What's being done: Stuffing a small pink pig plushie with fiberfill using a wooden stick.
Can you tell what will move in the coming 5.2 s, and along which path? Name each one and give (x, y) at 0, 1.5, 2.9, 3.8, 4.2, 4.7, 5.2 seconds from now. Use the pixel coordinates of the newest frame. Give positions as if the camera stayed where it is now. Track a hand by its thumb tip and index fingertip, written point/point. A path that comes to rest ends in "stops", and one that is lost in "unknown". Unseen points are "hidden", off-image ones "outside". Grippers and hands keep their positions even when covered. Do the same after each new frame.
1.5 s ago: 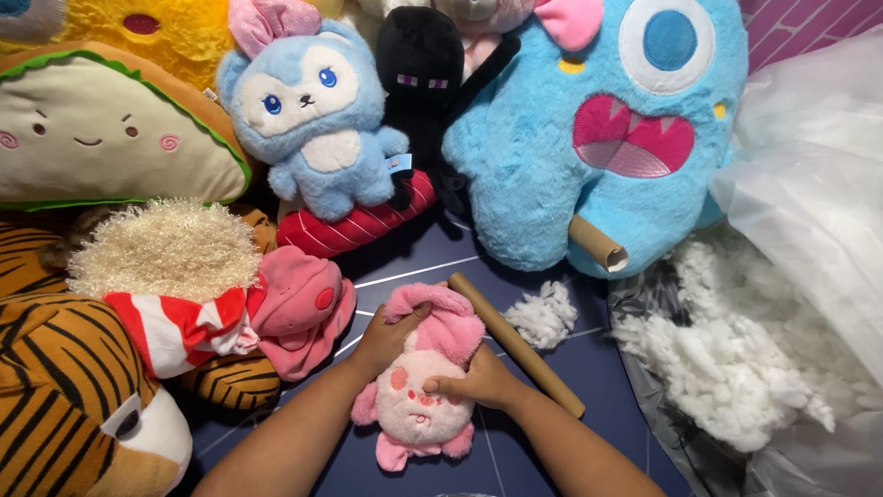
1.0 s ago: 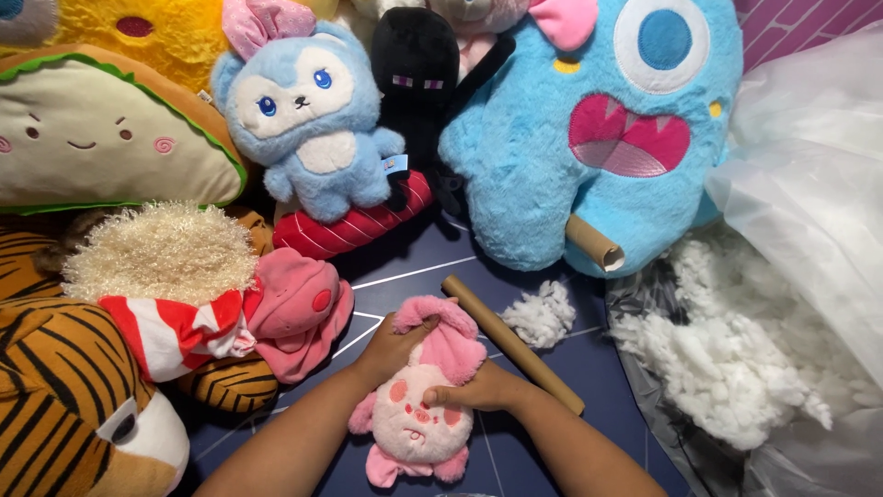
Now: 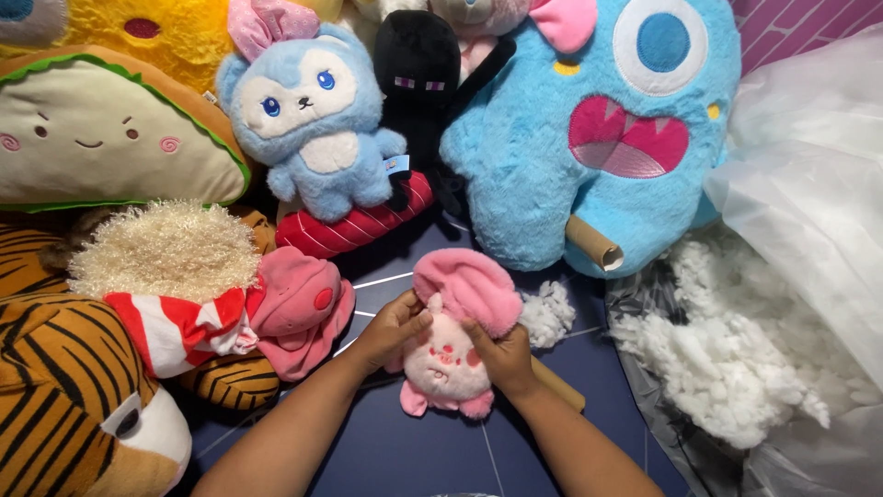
small pink pig plushie: (453, 335) (438, 297) (436, 324) (439, 328) (442, 333) (439, 348) (434, 352)
small white fiberfill clump: (546, 313) (546, 313) (546, 313) (524, 295) (509, 293) (485, 281) (481, 293)
left hand: (432, 316)/(438, 292) (443, 325)/(423, 290) (425, 319)/(418, 300) (430, 320)/(427, 299) (434, 336)/(432, 309) (435, 349)/(437, 325) (437, 317)/(436, 315)
right hand: (457, 316)/(464, 349) (442, 329)/(464, 290) (454, 334)/(474, 297) (523, 309)/(510, 295) (510, 299)/(504, 293) (475, 318)/(470, 311) (456, 366)/(451, 330)

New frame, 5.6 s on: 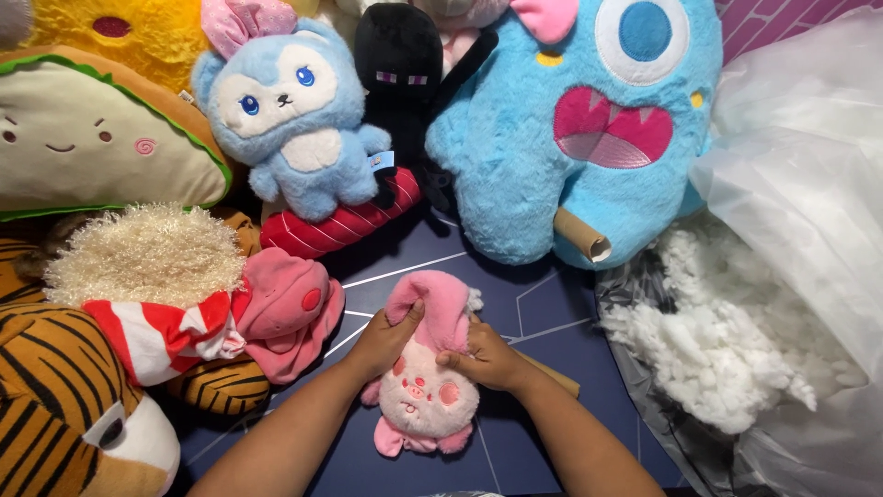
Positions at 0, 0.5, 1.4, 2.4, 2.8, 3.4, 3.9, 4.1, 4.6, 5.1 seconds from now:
small pink pig plushie: (426, 366) (425, 359) (424, 366) (428, 335) (428, 348) (426, 344) (427, 344) (429, 348) (425, 365) (424, 378)
small white fiberfill clump: (473, 301) (487, 312) (483, 310) (494, 288) hidden hidden hidden hidden hidden hidden
left hand: (423, 299)/(429, 336) (416, 293)/(424, 328) (420, 293)/(427, 332) (391, 278)/(416, 287) (405, 288)/(430, 296) (392, 280)/(419, 287) (396, 281)/(423, 291) (404, 288)/(429, 300) (416, 295)/(428, 332) (426, 303)/(435, 335)
right hand: (438, 359)/(442, 362) (436, 371)/(458, 366) (413, 391)/(423, 365) (500, 288)/(498, 282) (460, 341)/(453, 354) (465, 323)/(456, 306) (471, 348)/(439, 314) (439, 374)/(450, 346) (418, 382)/(426, 351) (424, 402)/(419, 368)

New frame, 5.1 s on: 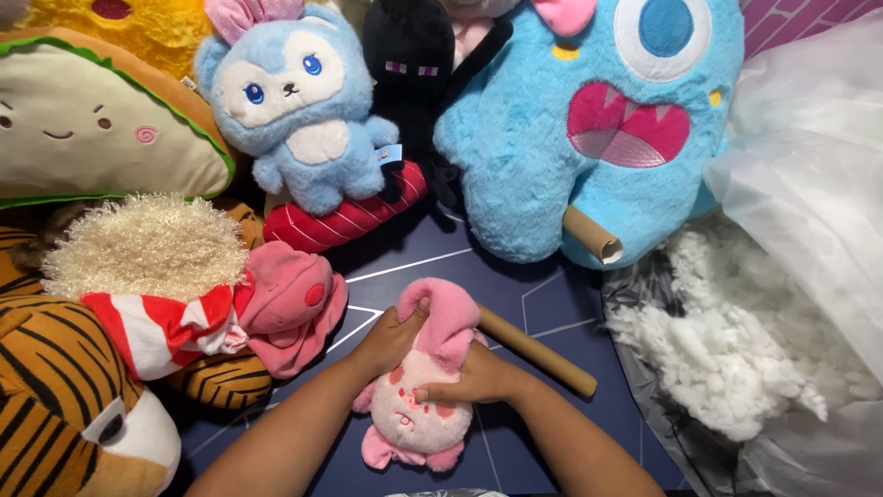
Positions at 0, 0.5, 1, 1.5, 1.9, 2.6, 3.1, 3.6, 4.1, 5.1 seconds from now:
small pink pig plushie: (424, 376) (423, 344) (416, 348) (412, 349) (410, 331) (417, 348) (414, 357) (414, 362) (416, 358) (410, 361)
left hand: (426, 300)/(435, 332) (395, 270)/(412, 310) (393, 272)/(406, 316) (390, 269)/(404, 311) (372, 257)/(390, 301) (398, 275)/(411, 317) (403, 277)/(411, 320) (410, 280)/(417, 324) (408, 277)/(414, 320) (399, 286)/(417, 298)
right hand: (424, 400)/(418, 366) (431, 378)/(449, 349) (426, 350)/(442, 364) (417, 356)/(436, 371) (425, 338)/(439, 326) (421, 369)/(451, 361) (408, 389)/(415, 350) (412, 390)/(417, 364) (407, 377)/(417, 353) (419, 418)/(413, 374)

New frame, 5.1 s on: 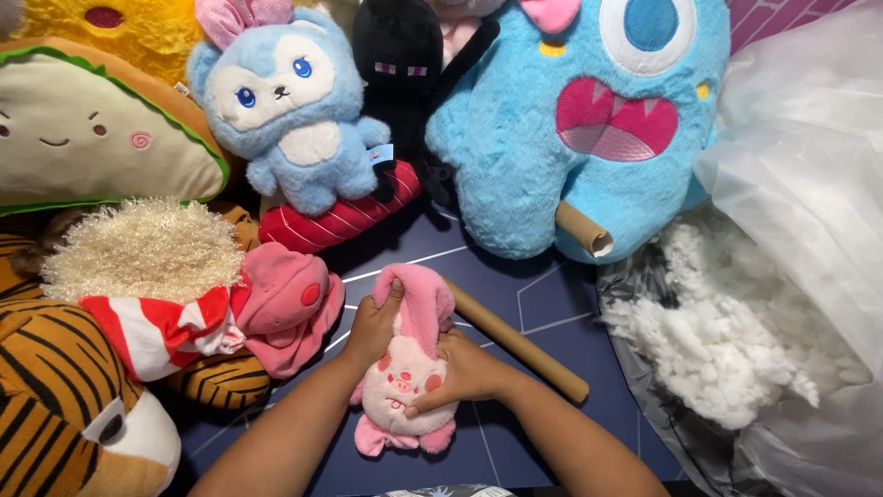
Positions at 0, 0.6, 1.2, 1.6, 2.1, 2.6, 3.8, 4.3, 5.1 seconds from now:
small pink pig plushie: (408, 359) (407, 344) (418, 333) (442, 311) (430, 308) (434, 319) stops
large white fiberfill clump: (709, 355) (709, 355) (709, 355) (709, 355) (709, 355) (709, 355) (709, 355) (709, 355) (706, 326)
left hand: (397, 284)/(415, 297) (375, 267)/(396, 302) (384, 264)/(399, 300) (430, 324)/(424, 295) (422, 304)/(414, 290) (425, 304)/(426, 305) (410, 286)/(417, 299) stops
right hand: (417, 415)/(411, 371) (402, 382)/(430, 358) (437, 316)/(457, 291) (474, 298)/(499, 292) (434, 322)/(452, 287) (446, 315)/(451, 345) (612, 319)/(656, 280) (630, 304)/(650, 272) (679, 364)/(715, 310)

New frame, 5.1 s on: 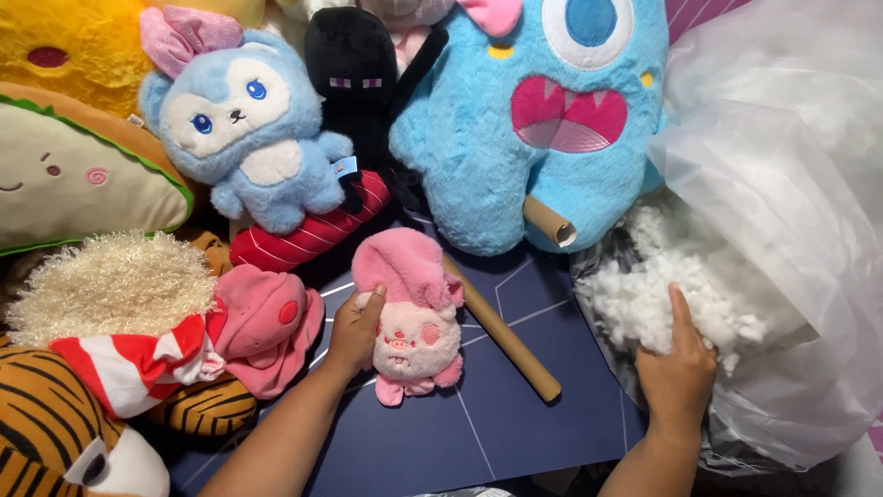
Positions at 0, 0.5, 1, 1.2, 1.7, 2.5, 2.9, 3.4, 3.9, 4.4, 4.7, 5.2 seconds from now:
small pink pig plushie: (410, 315) (410, 313) (409, 314) (408, 314) (408, 314) (393, 312) (391, 311) (385, 307) (406, 333) (405, 357) (411, 372) (388, 324)
long brown cardboard tube stick: (501, 327) (501, 327) (501, 327) (501, 327) (501, 327) (482, 364) (483, 357) (589, 316) (503, 312) (485, 314) (497, 310) (531, 335)
large white fiberfill clump: (662, 304) (610, 294) (568, 303) (558, 301) (538, 297) (525, 316) stops
left hand: (380, 294)/(389, 305) (383, 292)/(391, 299) (382, 292)/(391, 299) (383, 292)/(392, 300) (380, 293)/(384, 304) (360, 284)/(358, 303) (355, 289)/(352, 306) (348, 282)/(351, 295) (375, 293)/(385, 301) (389, 303)/(401, 316) (405, 319)/(412, 332) (344, 279)/(353, 304)
right hand: (648, 341)/(676, 286) (615, 326)/(621, 341) (611, 361)/(634, 283) (577, 344)/(575, 292) (534, 290)/(537, 255) (453, 352)/(455, 317) (451, 338)/(455, 293) (610, 298)/(598, 298) (502, 285)/(499, 296) (479, 297)/(478, 308) (486, 298)/(489, 309) (573, 343)/(576, 316)

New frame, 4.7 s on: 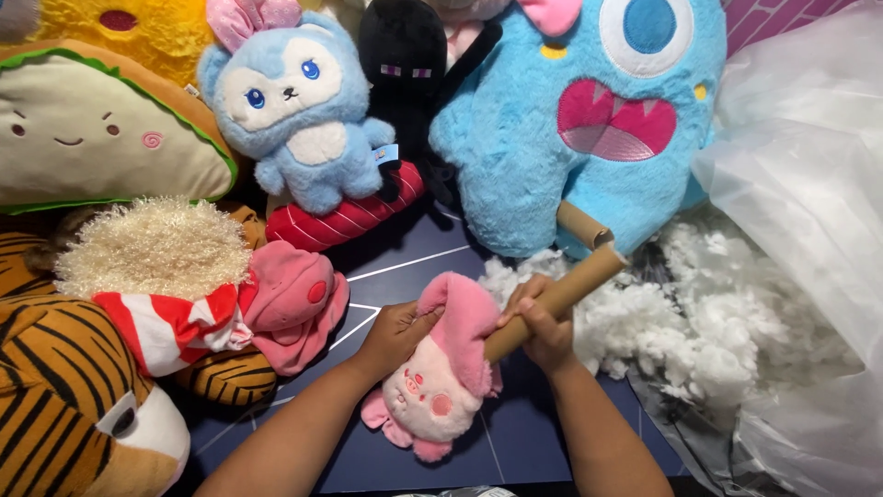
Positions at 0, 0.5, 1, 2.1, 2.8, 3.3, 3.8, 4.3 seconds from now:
small pink pig plushie: (439, 367) (421, 318) (408, 313) (434, 340) (438, 351) (440, 346) (443, 333) (441, 341)
long brown cardboard tube stick: (545, 309) (590, 332) (461, 300) (413, 250) stops
left hand: (437, 314)/(443, 328) (382, 269)/(389, 295) (360, 275)/(368, 294) (406, 292)/(414, 294) (416, 296)/(425, 303) (405, 286)/(421, 292) (433, 316)/(425, 290) (433, 313)/(431, 309)
right hand: (521, 301)/(522, 313) (612, 351)/(615, 326) (455, 300)/(450, 281) (480, 319)/(466, 307) (454, 330)/(454, 321) (452, 327)/(464, 324) (479, 311)/(468, 271) (475, 309)/(449, 305)

